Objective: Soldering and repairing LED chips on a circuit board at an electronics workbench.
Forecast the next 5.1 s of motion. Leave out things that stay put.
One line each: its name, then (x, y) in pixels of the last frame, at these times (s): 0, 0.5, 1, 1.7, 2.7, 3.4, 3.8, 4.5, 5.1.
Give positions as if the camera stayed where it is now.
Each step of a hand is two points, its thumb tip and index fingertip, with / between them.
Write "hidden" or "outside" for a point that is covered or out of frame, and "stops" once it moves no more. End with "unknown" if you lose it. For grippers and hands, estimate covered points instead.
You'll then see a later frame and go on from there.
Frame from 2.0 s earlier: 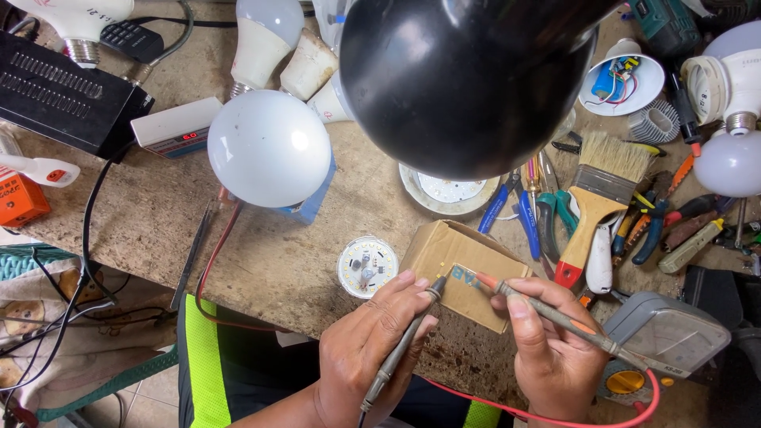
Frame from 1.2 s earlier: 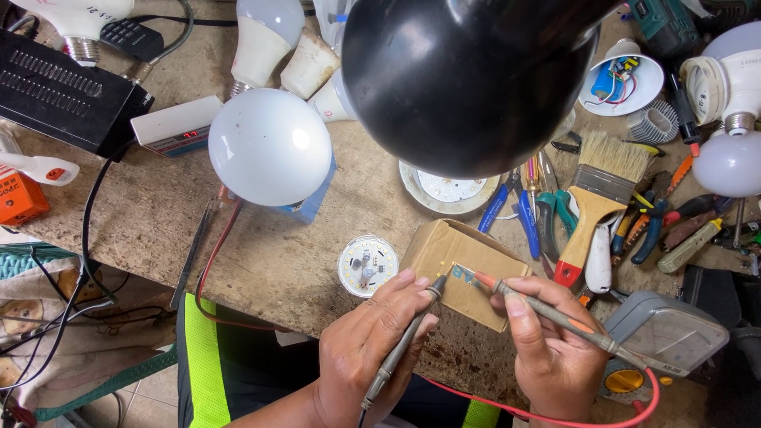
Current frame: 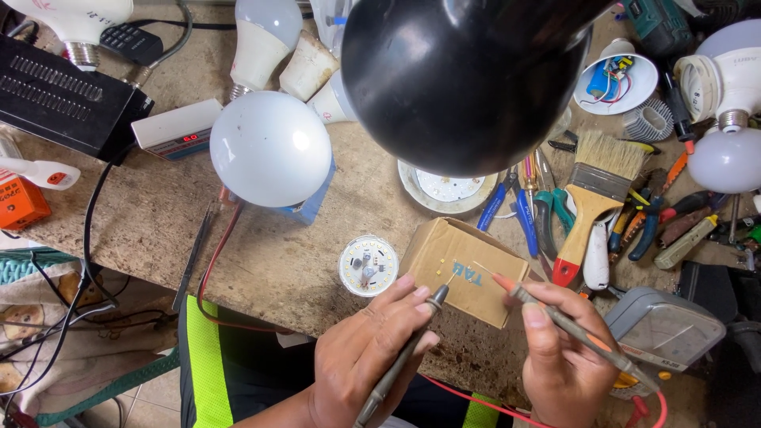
black-tipped test probe: (404, 354) (230, 372) (264, 313) (270, 279) stops
red-tipped test probe: (566, 325) (529, 388) (513, 335) (496, 351) stops
curved metal tweezers: hidden hidden hidden hidden (591, 232) (645, 235) (506, 278) (502, 273) (490, 266)
blue-handled cutters: (508, 200) (508, 200) (508, 200) (508, 200) (532, 208) (541, 202) stops
left hand: (431, 339)/(423, 309) (257, 351)/(242, 328) (261, 298)/(270, 272) (241, 298)/(281, 262) (239, 296)/(269, 266) (248, 295)/(270, 267) (256, 292)/(270, 268) stops
right hand: (533, 308)/(531, 293) (517, 348)/(522, 333) (517, 340)/(505, 306) (565, 259)/(514, 235) (606, 240)/(583, 226) (645, 260)/(642, 225) (518, 295)/(514, 269) (520, 294)/(508, 250) (508, 285)/(496, 253)

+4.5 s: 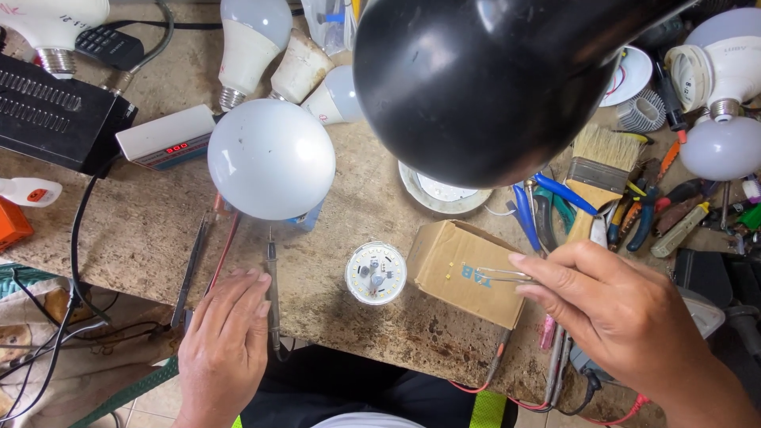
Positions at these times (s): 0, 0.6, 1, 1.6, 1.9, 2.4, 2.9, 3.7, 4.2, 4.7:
red-tipped test probe: (499, 354) (499, 354) (499, 354) (499, 354) (499, 354) (499, 354) (499, 354) (499, 354) (499, 354) (531, 359)
curved metal tweezers: (509, 275) (497, 268) (495, 268) (495, 270) (487, 285) (401, 308) (405, 309) (404, 306) (391, 384) (323, 373)
tiny yellow LED chip: (464, 263) (464, 263) (464, 263) (462, 266) (430, 276) (375, 295) (380, 294) hidden hidden hidden
left hand: (262, 301)/(267, 278) (263, 302)/(267, 278) (264, 301)/(266, 278) (264, 302)/(266, 277) (266, 305)/(264, 281) (323, 303)/(325, 293) (363, 319)/(366, 294) (359, 317)/(366, 296) (374, 403)/(383, 361) (327, 368)/(341, 346)
right hand: (527, 295)/(515, 252) (516, 286)/(502, 255) (515, 286)/(501, 254) (517, 287)/(500, 258) (510, 308)/(493, 285) (425, 328)/(407, 308) (432, 329)/(409, 306) (430, 323)/(411, 305) (406, 399)/(407, 375) (472, 377)/(480, 354)

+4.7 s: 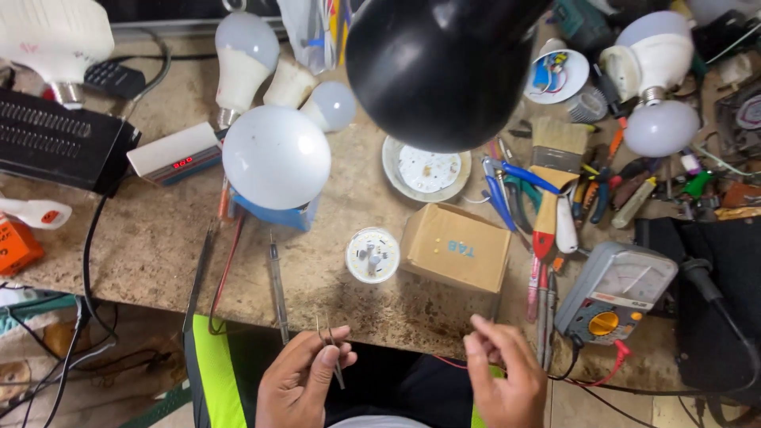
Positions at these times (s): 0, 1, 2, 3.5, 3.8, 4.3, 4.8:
black-tipped test probe: (277, 289) (277, 289) (263, 321) (280, 299) (279, 299) (285, 303) (289, 304)
red-tipped test probe: (518, 326) (564, 335) (445, 326) (431, 326) (431, 326) (440, 324) (439, 323)
curved metal tweezers: (332, 354) (382, 320) stops
left hand: (336, 347)/(346, 328) (278, 316)/(306, 283) (301, 315)/(284, 304) (312, 291)/(321, 283) (311, 291)/(322, 282) (318, 292)/(325, 282) (322, 291)/(329, 282)
right hand: (467, 344)/(472, 323) (569, 360)/(544, 359) (416, 311)/(418, 299) (399, 309)/(401, 292) (397, 308)/(399, 293) (407, 307)/(410, 292) (404, 304)/(406, 290)

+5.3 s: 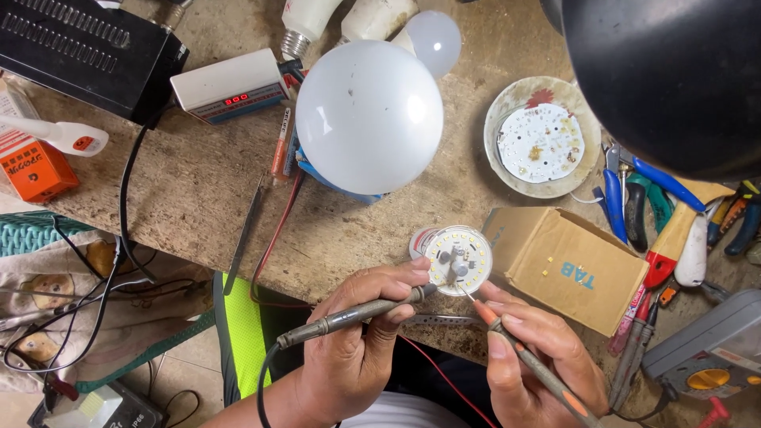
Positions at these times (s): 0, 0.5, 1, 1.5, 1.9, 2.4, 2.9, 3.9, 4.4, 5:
black-tipped test probe: (354, 316) (354, 315) (299, 351) (328, 243) (326, 233) stops
red-tipped test probe: (537, 367) (535, 367) (684, 400) (603, 354) stops
curved metal tweezers: (440, 320) (440, 320) (440, 320) (440, 320) (440, 320) (440, 320) (440, 320) (475, 317) (388, 256) (389, 261)
small cardboard box marked TAB: (567, 269) (567, 269) (567, 269) (567, 269) (570, 264) (634, 249) (628, 246) (641, 250) stops
round LED board on bulb base: (457, 260) (457, 260) (457, 260) (457, 260) (457, 260) (463, 256) (488, 210) (510, 204) stops
left hand: (399, 305)/(408, 293) (399, 306)/(408, 293) (331, 310)/(329, 302) (302, 255)/(337, 224) (323, 267)/(339, 228) (459, 282)/(443, 210) (472, 245)/(471, 177) (477, 336)/(476, 317) (395, 277)/(401, 249) (400, 288)/(396, 255)
right hand: (497, 335)/(502, 318) (496, 336)/(502, 315) (663, 366)/(657, 346) (624, 316)/(681, 257) (551, 309)/(619, 219) (609, 294)/(687, 211) (610, 298)/(698, 210) (688, 426)/(697, 412) outside outside

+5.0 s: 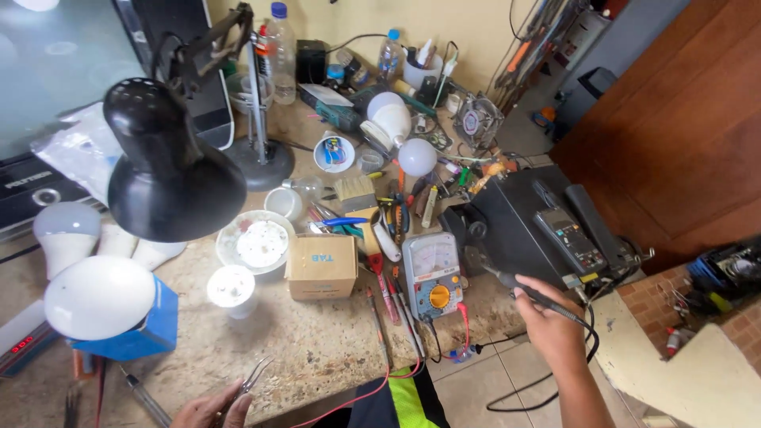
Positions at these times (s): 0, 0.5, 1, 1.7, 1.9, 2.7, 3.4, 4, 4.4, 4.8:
curved metal tweezers: (241, 389) (212, 396) (181, 357) (166, 334) (171, 337) (243, 365) (251, 363) (248, 368) (205, 370) (182, 339)
soldering iron: (523, 288) (530, 286) (469, 276) (396, 285) (403, 288) (516, 284) (518, 287) (523, 278) (572, 274) (421, 270)
left hand: (251, 399)/(241, 379) (226, 393)/(208, 381) (199, 353)/(179, 337) (182, 322)/(167, 319) (188, 327)/(173, 324) (246, 368)/(249, 357) (254, 358)/(247, 358) (259, 358)/(247, 358) (218, 363)/(204, 358) (206, 331)/(186, 321)
right hand: (519, 294)/(516, 278) (527, 288)/(528, 277) (477, 292)/(482, 268) (400, 273)/(390, 275) (407, 272)/(396, 278) (512, 286)/(513, 274) (510, 289)/(502, 277) (519, 275)/(521, 271) (594, 287)/(574, 291) (432, 262)/(423, 275)

